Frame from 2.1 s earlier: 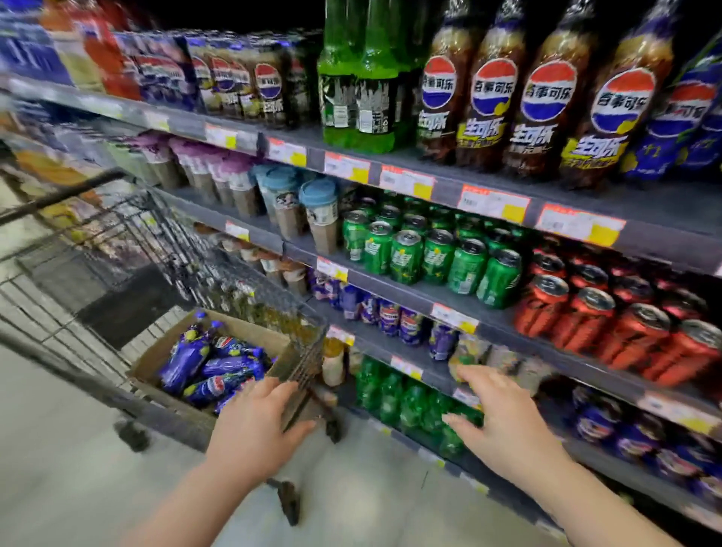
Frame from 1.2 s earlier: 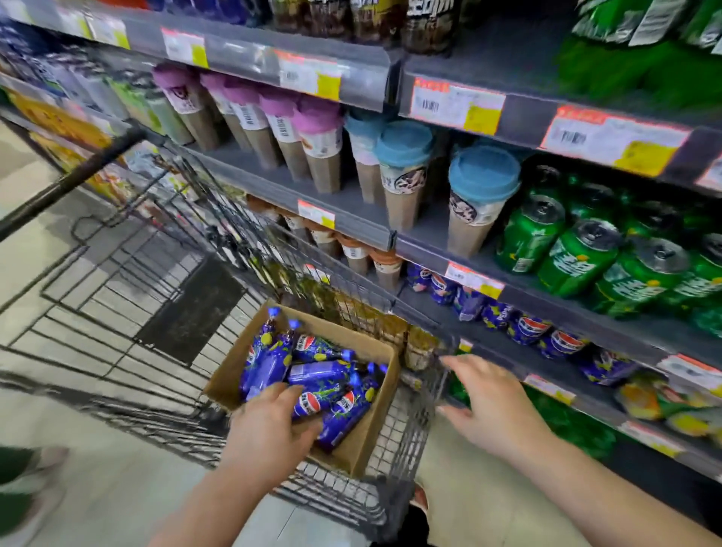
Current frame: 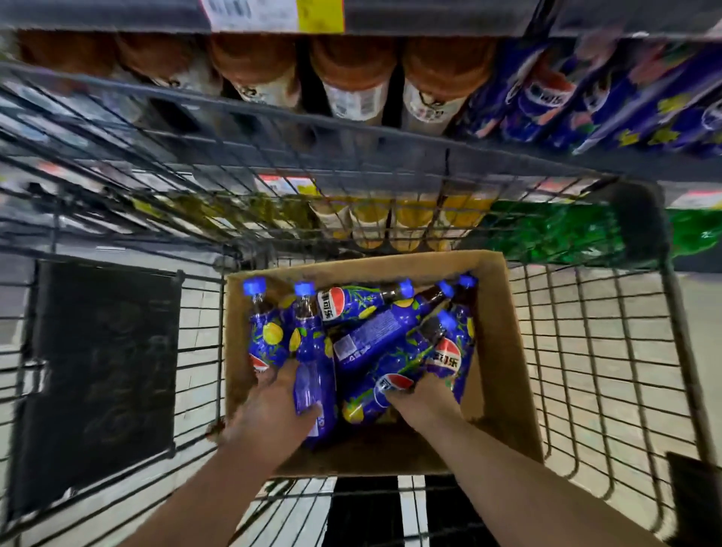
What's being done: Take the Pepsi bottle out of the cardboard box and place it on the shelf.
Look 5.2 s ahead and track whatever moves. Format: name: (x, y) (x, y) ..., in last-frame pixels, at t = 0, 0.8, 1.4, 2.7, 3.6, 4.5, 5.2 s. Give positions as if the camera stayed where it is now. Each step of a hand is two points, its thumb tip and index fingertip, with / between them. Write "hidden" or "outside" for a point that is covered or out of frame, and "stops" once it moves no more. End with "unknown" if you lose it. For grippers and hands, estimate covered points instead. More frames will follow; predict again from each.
blue Pepsi bottle with bamboo label: (393, 374) (409, 356) (471, 375) hidden hidden hidden hidden
left hand: (319, 400)/(295, 350) (349, 389)/(297, 369) (358, 386)/(323, 375) unknown
right hand: (382, 386)/(410, 386) (381, 360)/(408, 342) (433, 381)/(469, 354) unknown

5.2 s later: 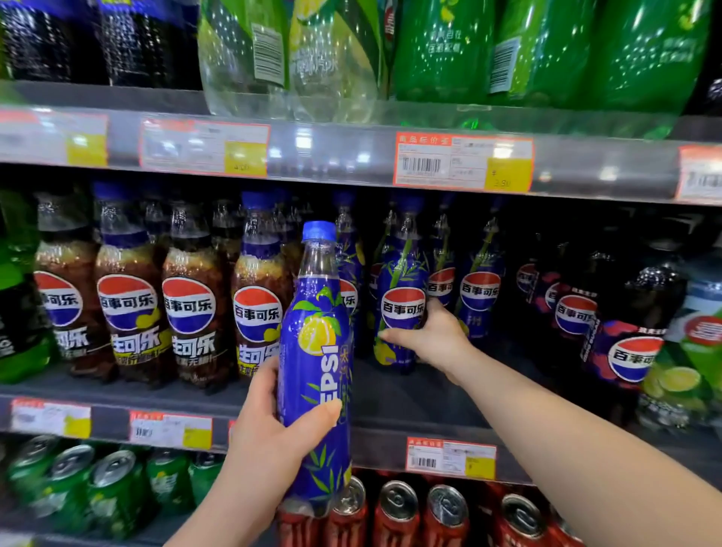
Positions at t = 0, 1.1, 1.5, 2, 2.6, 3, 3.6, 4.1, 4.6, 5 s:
blue Pepsi bottle with bamboo label: (315, 372) (461, 312) (458, 311) (459, 300) (454, 300) (451, 294) stops
left hand: (337, 419)/(310, 356) (484, 357)/(444, 305) (418, 383)/(390, 346) (390, 394)/(369, 373) (389, 396)/(370, 370) (391, 396)/(370, 370) (388, 390)/(367, 377) (371, 487)/(374, 446) outside outside
right hand: (376, 332)/(409, 304) (502, 343)/(505, 312) (447, 365)/(455, 314) (445, 356)/(463, 302) (439, 366)/(453, 311) (432, 362)/(455, 309) (431, 357)/(455, 309) (456, 472)/(464, 424) outside outside

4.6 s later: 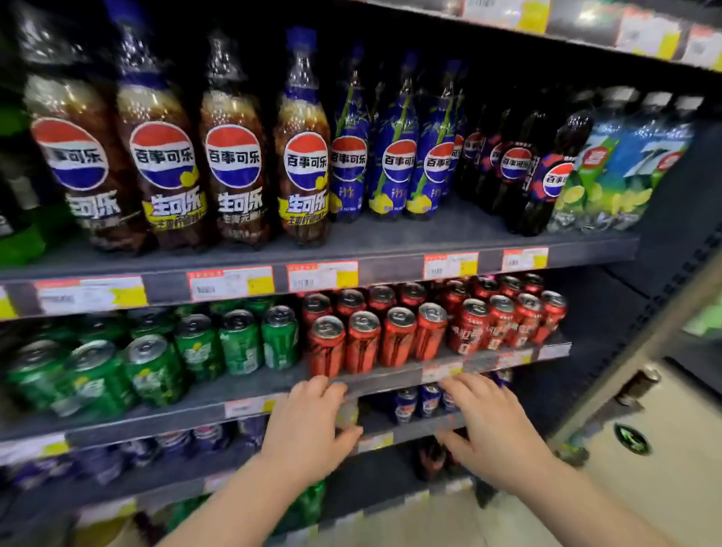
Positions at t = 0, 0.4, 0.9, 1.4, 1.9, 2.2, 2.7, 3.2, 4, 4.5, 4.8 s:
left hand: (362, 422)/(347, 377) outside outside outside outside outside outside outside outside outside outside
right hand: (432, 424)/(432, 372) outside outside outside outside outside outside outside outside outside outside

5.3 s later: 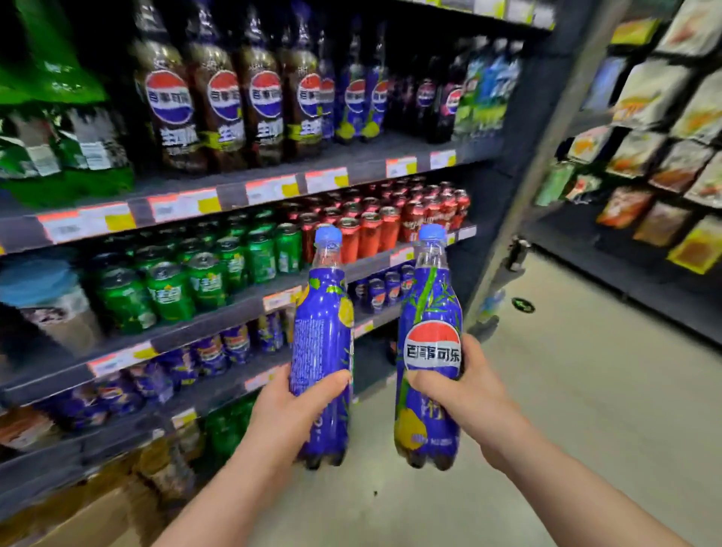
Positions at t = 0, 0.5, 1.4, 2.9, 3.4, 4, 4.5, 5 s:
blue Pepsi bottle with bamboo label: (430, 350) (476, 227) (417, 95) (389, 99) stops
blue Pepsi bottle with bamboo label: (323, 350) (396, 230) (391, 126) (354, 88) (344, 98) (346, 95) (338, 98) (334, 100)
left hand: (349, 381)/(332, 363) (422, 247)/(392, 246) (415, 136)/(387, 140) (383, 105)/(356, 98) (368, 122)/(349, 109) (360, 175)/(337, 175) stops
right hand: (402, 377)/(423, 348) (458, 244)/(473, 223) (409, 104)/(419, 92) (394, 117)/(403, 94) (392, 97)/(393, 80) (349, 89)/(340, 66) (348, 103)/(334, 78) (346, 127)/(334, 96)

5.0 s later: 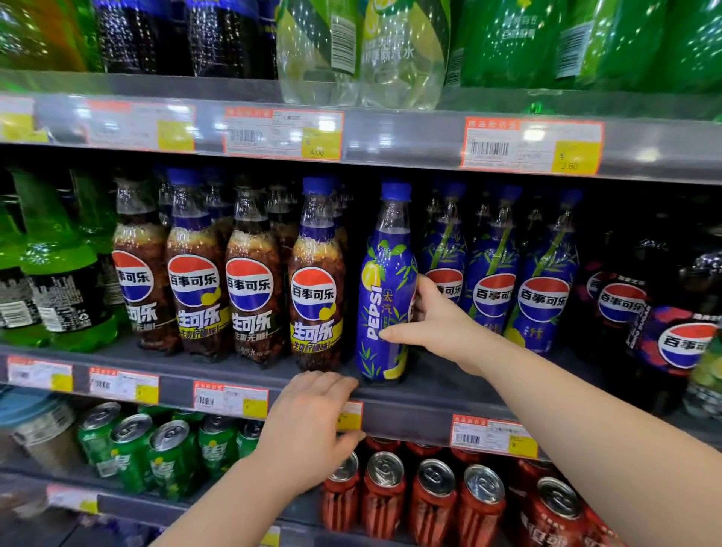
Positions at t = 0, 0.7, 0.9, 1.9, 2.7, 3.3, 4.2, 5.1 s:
left hand: (364, 438)/(355, 398) (365, 439)/(357, 398) (365, 439)/(357, 399) (346, 499)/(359, 456) outside outside outside outside
right hand: (374, 338)/(388, 282) (366, 370)/(389, 311) (364, 367)/(384, 319) (387, 482)/(423, 421) outside outside outside outside

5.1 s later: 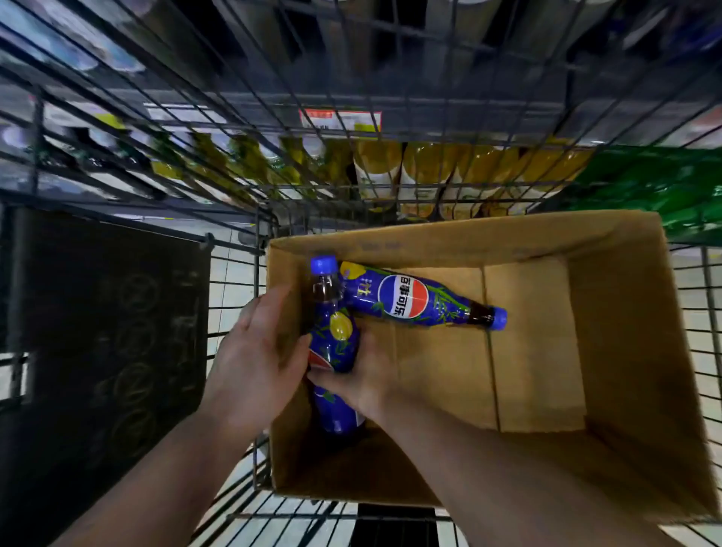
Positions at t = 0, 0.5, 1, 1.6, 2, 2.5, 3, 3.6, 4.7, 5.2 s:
blue Pepsi bottle with bamboo label: (333, 347) (585, 339) (599, 350) hidden hidden hidden hidden hidden hidden hidden
blue Pepsi bottle with bamboo label: (412, 300) (417, 299) (409, 313) outside hidden hidden hidden hidden hidden hidden
left hand: (306, 337)/(289, 277) (405, 322)/(419, 258) (417, 348)/(392, 292) unknown
right hand: (307, 372)/(340, 332) (539, 375)/(571, 321) (550, 382)/(592, 331) unknown

